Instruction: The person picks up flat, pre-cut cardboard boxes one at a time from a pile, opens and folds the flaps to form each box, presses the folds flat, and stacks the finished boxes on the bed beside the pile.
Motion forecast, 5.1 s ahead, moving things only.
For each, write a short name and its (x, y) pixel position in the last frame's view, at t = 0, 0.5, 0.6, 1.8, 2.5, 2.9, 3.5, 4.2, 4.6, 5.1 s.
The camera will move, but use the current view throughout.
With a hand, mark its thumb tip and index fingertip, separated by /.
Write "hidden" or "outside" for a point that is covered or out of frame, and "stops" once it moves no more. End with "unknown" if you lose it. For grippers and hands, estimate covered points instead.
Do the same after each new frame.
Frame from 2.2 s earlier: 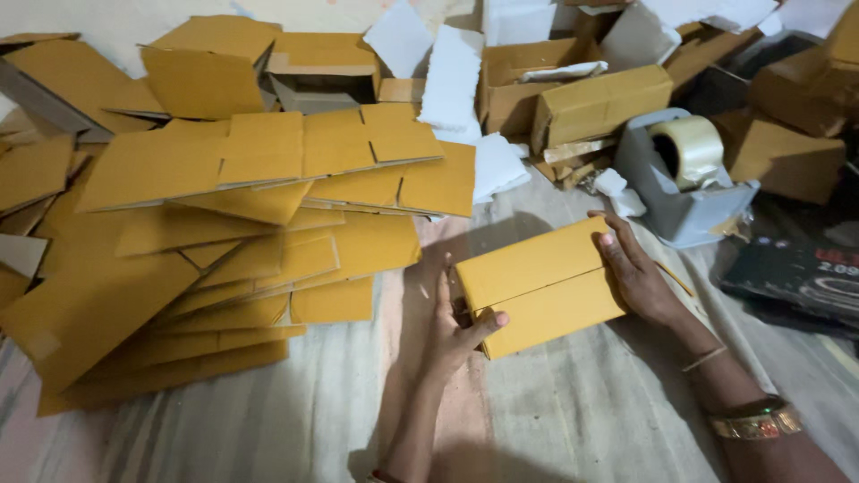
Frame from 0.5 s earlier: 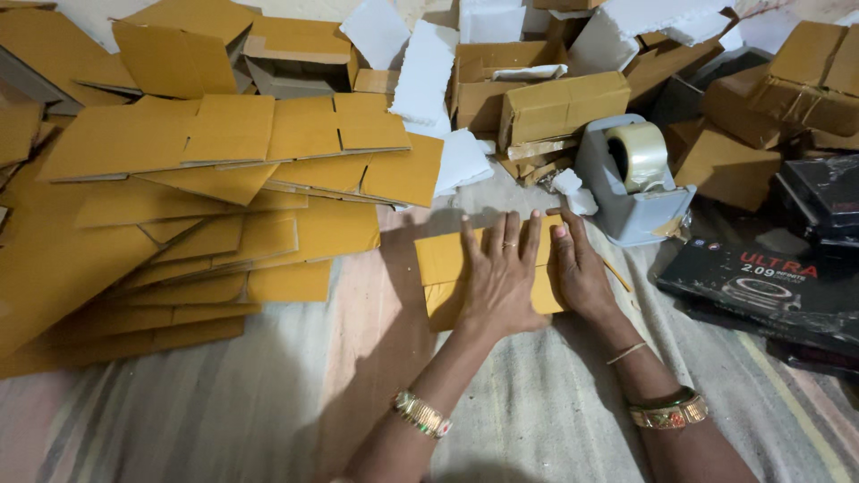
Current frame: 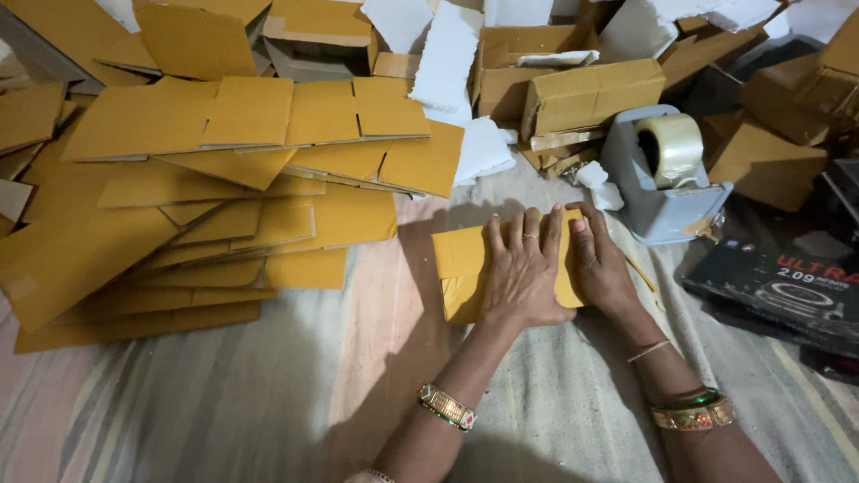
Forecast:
yellow cardboard box: (510, 266) (511, 266) (508, 266) (509, 266) (504, 265) (512, 263) (506, 262) (510, 261) (541, 253) (539, 258)
left hand: (569, 312)/(553, 203) (512, 324)/(469, 218) (508, 328)/(463, 223) (465, 273)/(451, 247) (465, 273)/(451, 247) (465, 272)/(451, 248) (465, 271)/(450, 247) (468, 273)/(451, 240) (502, 292)/(476, 239) (502, 291)/(478, 244)
right hand: (579, 222)/(577, 205) (576, 222)/(570, 205) (578, 223)/(572, 206) (558, 252)/(561, 204) (572, 252)/(553, 206) (493, 314)/(481, 253) (534, 273)/(536, 229) (556, 242)/(555, 211) (500, 265)/(492, 232) (585, 211)/(578, 207)

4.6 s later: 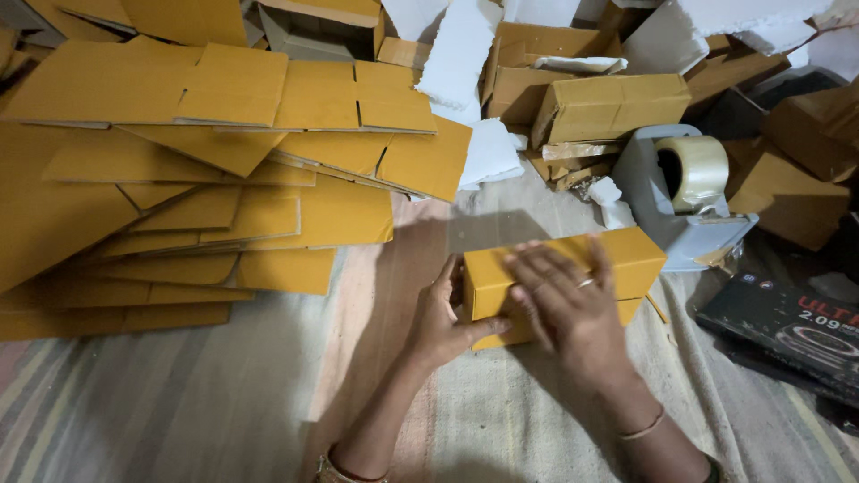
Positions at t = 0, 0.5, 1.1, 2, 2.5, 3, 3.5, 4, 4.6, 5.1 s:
yellow cardboard box: (561, 284) (556, 288) (556, 287) (560, 307) (546, 287) stops
left hand: (511, 322)/(486, 259) (512, 322)/(487, 265) (511, 325)/(491, 270) (486, 315)/(518, 309) (477, 324)/(486, 274) (627, 338)/(598, 216) (610, 338)/(583, 219) (510, 357)/(471, 238) (490, 297)/(481, 274) (480, 288)/(478, 274)
right hand: (517, 295)/(511, 257) (613, 240)/(603, 235) (580, 259)/(574, 244) (618, 248)/(588, 243) (601, 246)/(592, 225) (606, 245)/(594, 219) (604, 246)/(595, 221) (600, 246)/(589, 225) (609, 245)/(604, 211) (488, 316)/(489, 250)

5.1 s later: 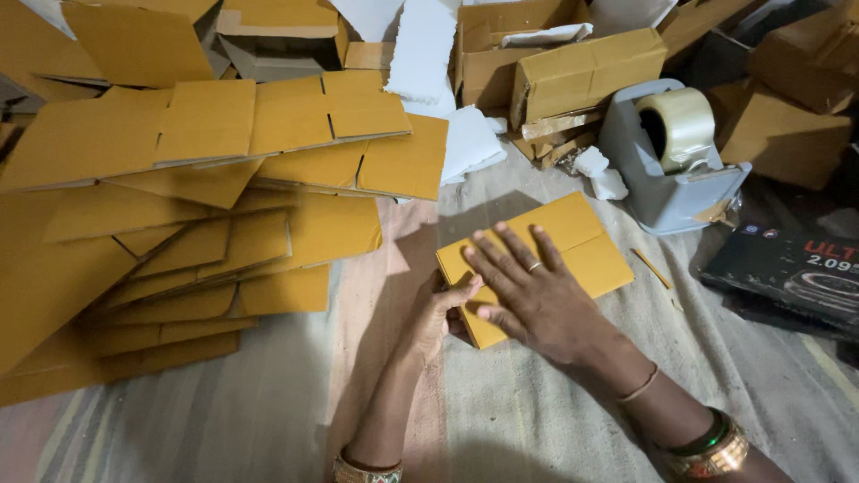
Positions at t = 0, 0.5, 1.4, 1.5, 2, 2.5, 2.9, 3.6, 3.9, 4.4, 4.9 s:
yellow cardboard box: (534, 268) (527, 271) (526, 273) (525, 271) (528, 276) outside hidden hidden hidden hidden hidden
yellow cardboard box: (354, 162) (354, 162) (354, 162) (354, 162) (354, 162) (354, 162) (354, 162) (484, 195) (517, 203) (522, 225) (581, 240)
left hand: (473, 281)/(473, 266) (477, 287)/(470, 265) (610, 311)/(586, 187) (591, 321)/(556, 199) (502, 291)/(430, 235) outside/(38, 342) (322, 209)/(330, 198) (584, 237)/(593, 257) (487, 229)/(459, 214) (412, 237)/(367, 220) (528, 281)/(462, 199)
right hand: (481, 309)/(474, 244) (587, 215)/(591, 182) (582, 209)/(571, 189) (580, 207)/(566, 199) (583, 206)/(564, 204) (609, 192)/(594, 189) (583, 207)/(575, 198) (617, 189)/(581, 200) (627, 194)/(622, 170) (670, 185)/(653, 165) (694, 177)/(667, 147)

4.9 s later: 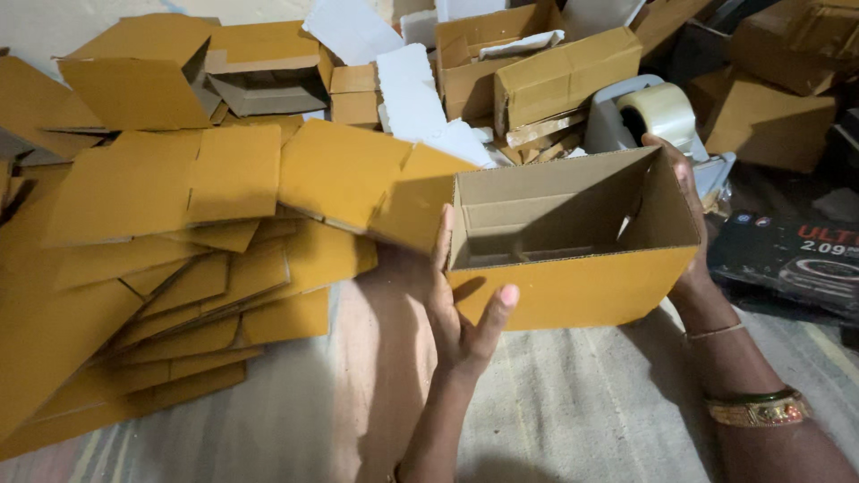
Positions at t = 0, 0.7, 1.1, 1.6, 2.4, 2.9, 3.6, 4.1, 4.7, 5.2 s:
yellow cardboard box: (570, 241) (562, 255) (559, 256) (561, 260) (558, 277) stops
left hand: (510, 292)/(443, 215) (473, 294)/(450, 225) (482, 302)/(505, 254) (486, 273)/(482, 256) (490, 270)/(471, 229) (479, 263)/(475, 238) (480, 272)/(479, 245) (475, 273)/(473, 251) (513, 260)/(471, 251) (508, 257)/(437, 222)
right hand: (672, 172)/(645, 143) (660, 183)/(619, 167) (644, 192)/(624, 169) (592, 233)/(596, 181) (604, 269)/(590, 227) (600, 245)/(579, 229) (608, 248)/(583, 229) (607, 247)/(581, 229) (566, 260)/(592, 240) (586, 244)/(606, 215)

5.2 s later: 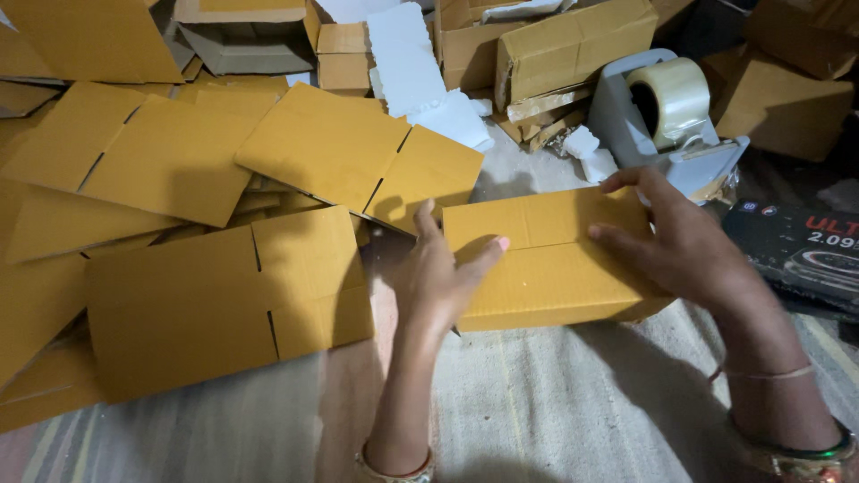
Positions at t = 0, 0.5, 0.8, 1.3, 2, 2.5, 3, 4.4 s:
yellow cardboard box: (556, 259) (555, 256) (571, 246) (547, 213) (535, 249) (534, 265) (532, 268) (530, 275)
left hand: (508, 239)/(431, 199) (474, 256)/(474, 256) (474, 262)/(473, 256) (487, 292)/(424, 195) (402, 238)/(419, 237) (459, 270)/(467, 256) (486, 278)/(473, 255) (470, 257)/(464, 246)
right hand: (593, 228)/(614, 197) (611, 228)/(636, 197) (631, 215)/(641, 181) (619, 265)/(614, 196) (593, 295)/(561, 262) (609, 290)/(582, 285) (602, 269)/(590, 239) (594, 262)/(617, 227)

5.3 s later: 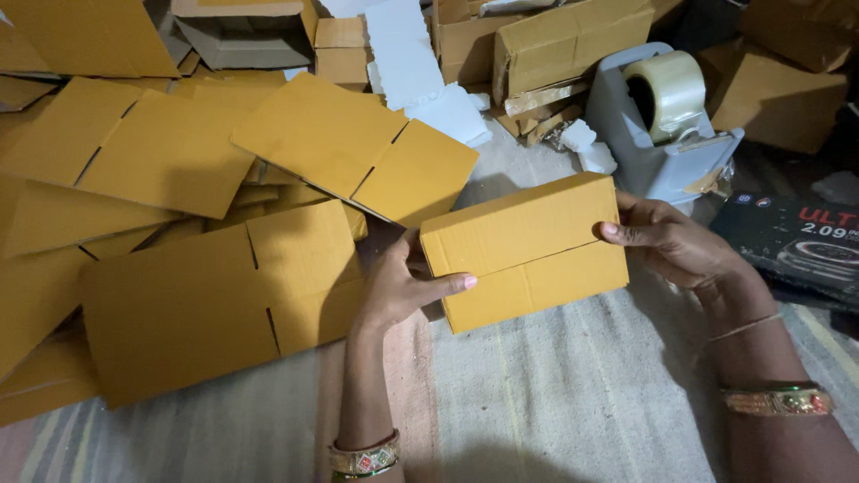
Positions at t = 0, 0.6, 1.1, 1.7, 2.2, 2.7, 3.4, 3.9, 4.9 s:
yellow cardboard box: (526, 252) (523, 249) (513, 240) (514, 236) (514, 242) (516, 239) (516, 247) (521, 245) (516, 250)
left hand: (469, 283)/(449, 238) (481, 278)/(430, 200) (458, 255)/(423, 193) (528, 275)/(463, 183) (602, 265)/(585, 156) (548, 296)/(503, 184) (468, 253)/(461, 234) (469, 253)/(461, 239) (488, 265)/(465, 234)
right hand: (606, 224)/(583, 199) (611, 176)/(579, 165) (589, 189)/(575, 153) (594, 180)/(583, 152) (598, 178)/(586, 150) (585, 180)/(571, 159) (584, 184)/(579, 153) (489, 257)/(487, 196) (574, 184)/(569, 155)

